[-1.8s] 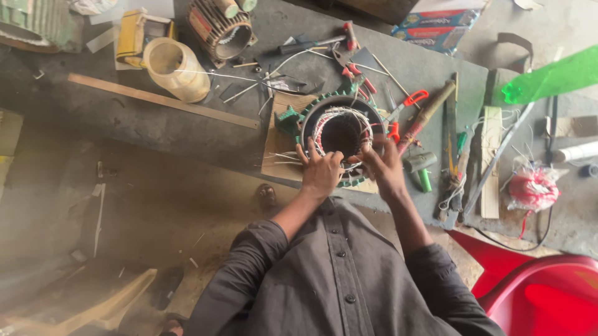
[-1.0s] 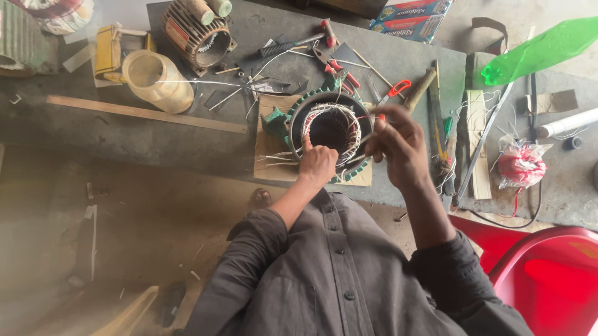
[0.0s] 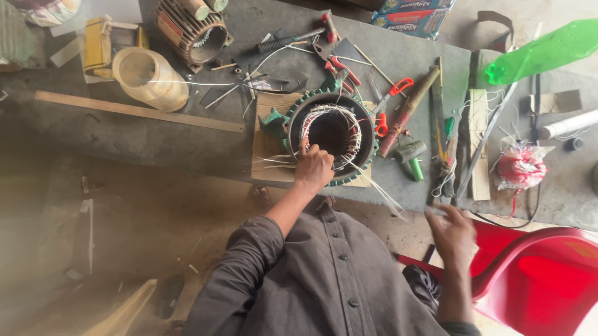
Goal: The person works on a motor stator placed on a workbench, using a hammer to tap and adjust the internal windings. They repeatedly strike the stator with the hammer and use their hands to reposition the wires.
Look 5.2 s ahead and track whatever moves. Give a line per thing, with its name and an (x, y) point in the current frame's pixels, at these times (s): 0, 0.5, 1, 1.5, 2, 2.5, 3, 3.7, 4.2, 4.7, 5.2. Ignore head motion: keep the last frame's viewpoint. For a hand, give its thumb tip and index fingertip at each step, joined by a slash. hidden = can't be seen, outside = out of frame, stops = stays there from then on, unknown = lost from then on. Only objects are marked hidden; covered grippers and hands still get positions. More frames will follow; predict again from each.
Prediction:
green-handled mallet: (412, 157) (412, 157) (412, 157) (412, 157) (412, 157) (415, 156) (364, 179) (377, 181) (378, 168) (346, 148) (360, 110)
white lacing cord: (376, 188) (357, 189) (339, 166) (338, 173) (343, 188) (347, 161) (345, 153) (350, 151) (353, 155) (352, 182) (359, 181)
left hand: (328, 165)/(328, 165) (331, 169)/(329, 168) (329, 165)/(336, 167) (337, 168)/(337, 162) (345, 173)/(345, 164) (331, 146)/(316, 147) (339, 138)/(329, 144) (341, 133)/(337, 139) (347, 147)/(341, 146) (357, 219)/(354, 191) (363, 224)/(359, 190)
right hand: (426, 211)/(437, 201) (348, 156)/(354, 168) (349, 133)/(344, 145) (344, 167)/(338, 177) (350, 187)/(344, 198) (411, 162)/(423, 156) (370, 198)/(365, 202) (359, 187)/(352, 191) (368, 186)/(368, 194) (352, 148)/(353, 167) (353, 146)/(360, 135)

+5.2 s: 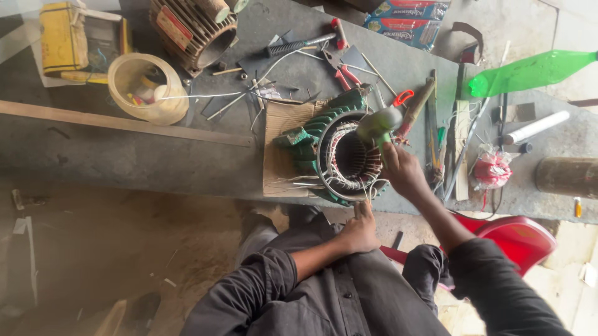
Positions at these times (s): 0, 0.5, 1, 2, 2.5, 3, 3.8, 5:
green-handled mallet: (381, 129) (364, 165) (436, 148) (412, 165) stops
white lacing cord: (368, 193) (363, 196) (359, 188) (382, 217) (352, 204) (353, 226) (358, 185) (363, 197)
left hand: (375, 237)/(367, 202) (373, 235)/(367, 202) (364, 222)/(352, 199) (406, 231)/(392, 228) (391, 207)/(378, 212) (349, 271)/(349, 268) (342, 161)/(329, 132) (358, 183)/(340, 160)
right hand: (375, 165)/(377, 152) (376, 166)/(365, 180) (429, 157)/(423, 166) (350, 171)/(350, 187) (365, 144)/(359, 153) (363, 155)/(354, 157) (336, 139)/(340, 154) (355, 208)/(367, 210)

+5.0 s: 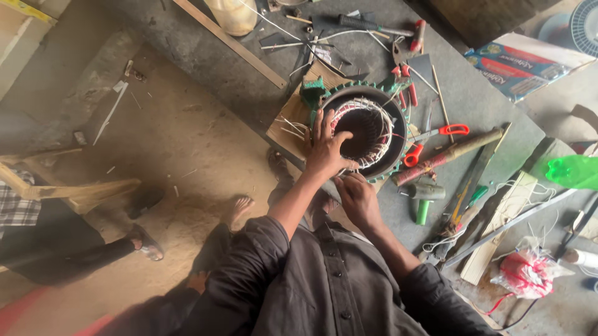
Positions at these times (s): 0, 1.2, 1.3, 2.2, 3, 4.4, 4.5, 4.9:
white lacing cord: (346, 173) (360, 179) (360, 179) (356, 162) (368, 177) stops
left hand: (356, 170)/(350, 137) (361, 171)/(347, 139) (361, 170)/(345, 137) (356, 168)/(346, 138) (354, 166)/(348, 154) (353, 168)/(347, 157) stops
right hand: (334, 183)/(346, 192) (367, 161)/(376, 158) (362, 167)/(367, 165) (372, 147)/(363, 149) (373, 187)/(381, 169) (369, 190)/(365, 189) (352, 199)/(357, 190) (361, 184)/(366, 194)

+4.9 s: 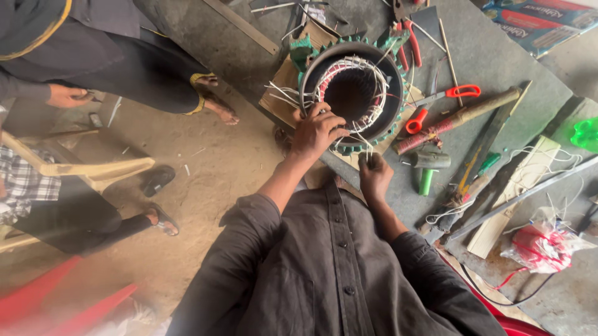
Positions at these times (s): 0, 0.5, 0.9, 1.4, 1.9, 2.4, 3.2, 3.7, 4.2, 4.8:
white lacing cord: (366, 147) (350, 160) (356, 141) (348, 150) (328, 187) (394, 180) (351, 129) (339, 127) (353, 138) (349, 140)
left hand: (348, 133)/(342, 122) (349, 132)/(342, 122) (350, 131)/(344, 122) (352, 129)/(346, 121) (352, 127)/(347, 120) (349, 131)/(345, 123) (348, 130)/(350, 124) (356, 126)/(355, 120) (363, 134)/(350, 127) (365, 133)/(347, 111)
right hand: (359, 150)/(365, 161) (338, 183)/(361, 167) (359, 178)/(372, 157) (397, 174)/(394, 126) (368, 231)/(388, 140) (419, 218)/(432, 210) (373, 125)/(369, 130) (369, 104)/(368, 116) (369, 150)/(360, 151) (363, 113)/(373, 112)

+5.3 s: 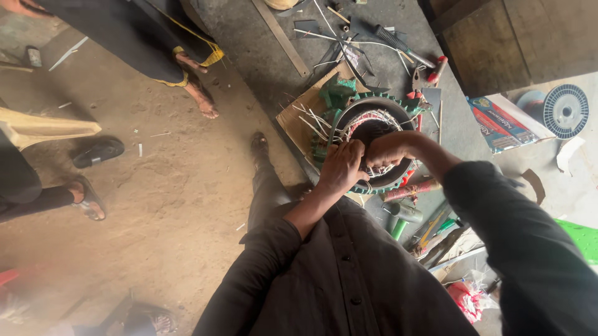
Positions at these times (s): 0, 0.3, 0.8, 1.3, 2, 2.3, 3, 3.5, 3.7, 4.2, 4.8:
green-handled mallet: (404, 217) (404, 217) (404, 217) (404, 217) (404, 217) (404, 217) (404, 217) (408, 219) (422, 223) (380, 200) (375, 190)
white lacing cord: (367, 185) (367, 185) (367, 185) (373, 179) (417, 197) (423, 230) (437, 241) (387, 171) (385, 170) (386, 169) (388, 167)
left hand: (368, 180)/(361, 151) (367, 179)/(360, 150) (368, 179)/(360, 153) (368, 178)/(360, 155) (363, 178)/(353, 159) (361, 176)/(351, 160) (390, 187)/(381, 183) (355, 153)/(344, 145) (359, 157)/(346, 151) (367, 162)/(357, 162) (368, 160)/(361, 161)
right hand: (368, 168)/(373, 169) (364, 161)/(362, 153) (365, 163)/(368, 154) (377, 190)/(373, 184) (428, 225)/(414, 216) (420, 264)/(410, 237) (485, 328)/(467, 294) (388, 219)/(400, 222) (414, 218)/(412, 227) (368, 223)/(363, 228) (368, 208)/(354, 219)

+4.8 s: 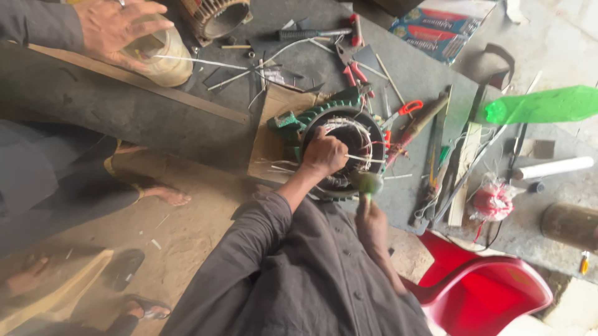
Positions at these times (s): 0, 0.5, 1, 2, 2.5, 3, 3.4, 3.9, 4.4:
green-handled mallet: (366, 188) (390, 211) (376, 182) (362, 158) (350, 138) (352, 141) (359, 109) (347, 123) (353, 136)
white lacing cord: (364, 159) (362, 157) (364, 156) (365, 164) (369, 161) (372, 159) (370, 161) (372, 163) (374, 169)
left hand: (344, 153)/(339, 157) (342, 151)/(335, 156) (348, 150)/(341, 152) (397, 187)/(366, 167) (402, 188)/(372, 169) (407, 189)/(380, 166) (406, 192)/(379, 169) (407, 199)/(379, 174) (408, 209)/(380, 176)
right hand: (370, 199)/(364, 212) (376, 211)/(372, 205) (381, 190)/(367, 206) (382, 168)/(380, 164) (368, 125)/(367, 122) (373, 127)/(368, 110) (368, 140)/(363, 132) (363, 130)/(377, 137) (374, 130)/(384, 131)

